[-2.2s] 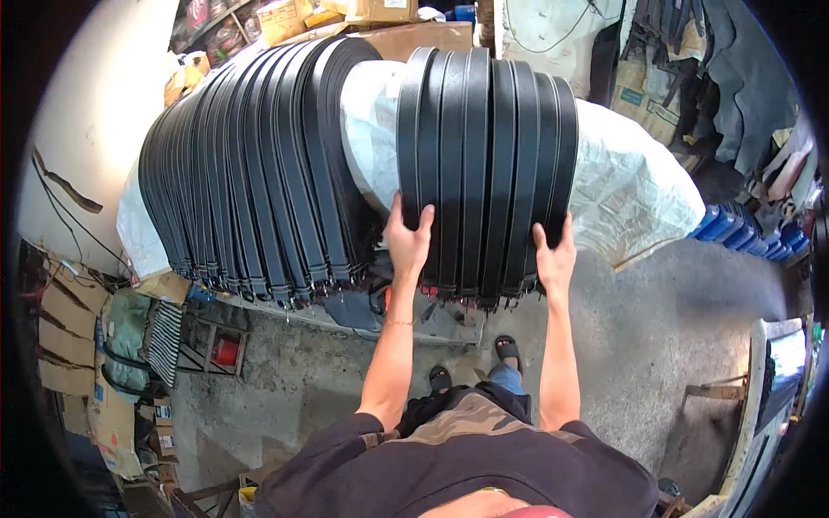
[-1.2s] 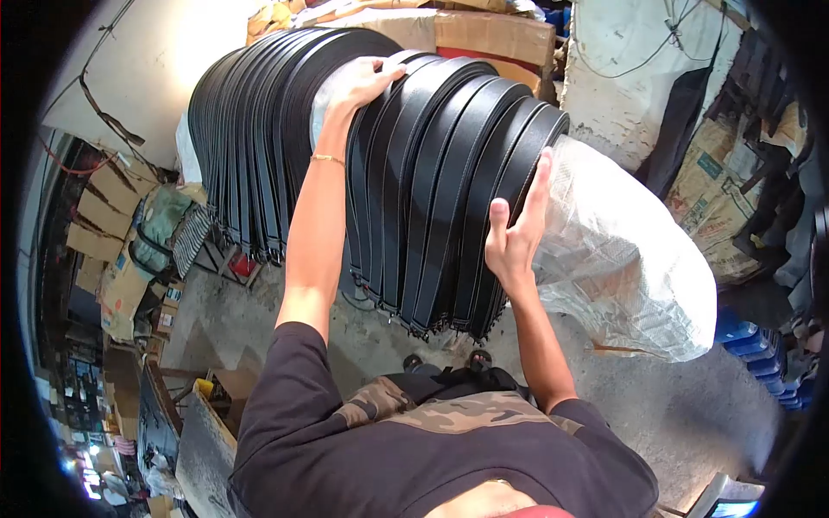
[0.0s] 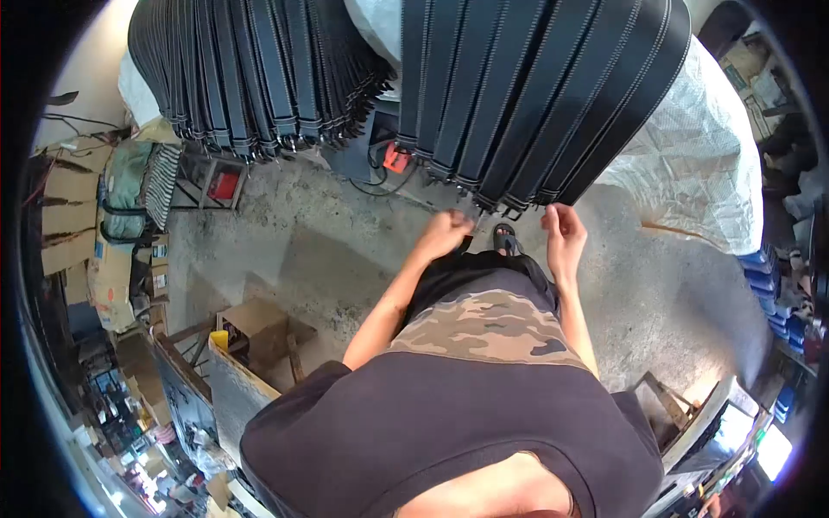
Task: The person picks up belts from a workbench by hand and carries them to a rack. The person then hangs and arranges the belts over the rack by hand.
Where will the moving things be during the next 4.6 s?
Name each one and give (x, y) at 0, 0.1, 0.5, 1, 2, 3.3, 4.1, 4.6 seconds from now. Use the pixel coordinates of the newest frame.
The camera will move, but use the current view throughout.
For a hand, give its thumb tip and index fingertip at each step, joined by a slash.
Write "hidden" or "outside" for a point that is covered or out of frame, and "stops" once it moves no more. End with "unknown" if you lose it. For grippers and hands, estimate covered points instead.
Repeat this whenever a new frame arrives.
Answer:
left hand: (471, 210)/(462, 201) (481, 226)/(471, 208) (488, 205)/(485, 209) (487, 199)/(485, 200) (453, 360)/(455, 350) (390, 499)/(392, 497) (360, 500)/(367, 507) unknown
right hand: (560, 203)/(557, 203) (534, 213)/(531, 213) (519, 209)/(548, 204) (521, 198)/(548, 193) outside outside (312, 509)/(312, 506) (312, 508)/(312, 505)

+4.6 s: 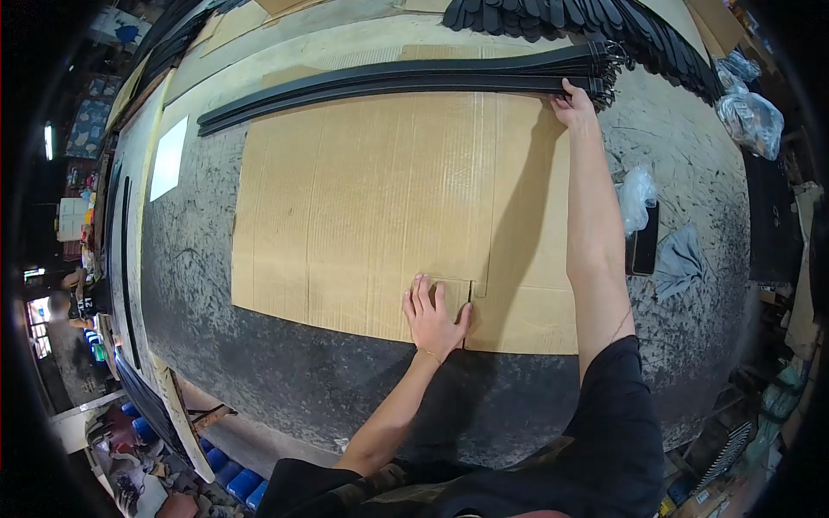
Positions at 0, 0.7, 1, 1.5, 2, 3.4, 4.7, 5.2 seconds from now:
bundle of black belts with buckles: (399, 84) (397, 154) (313, 261) (366, 403) outside hidden hidden hidden
right hand: (562, 77)/(563, 82) (527, 236)/(547, 220) (466, 349)/(472, 329) (496, 508)/(513, 488) outside outside unknown

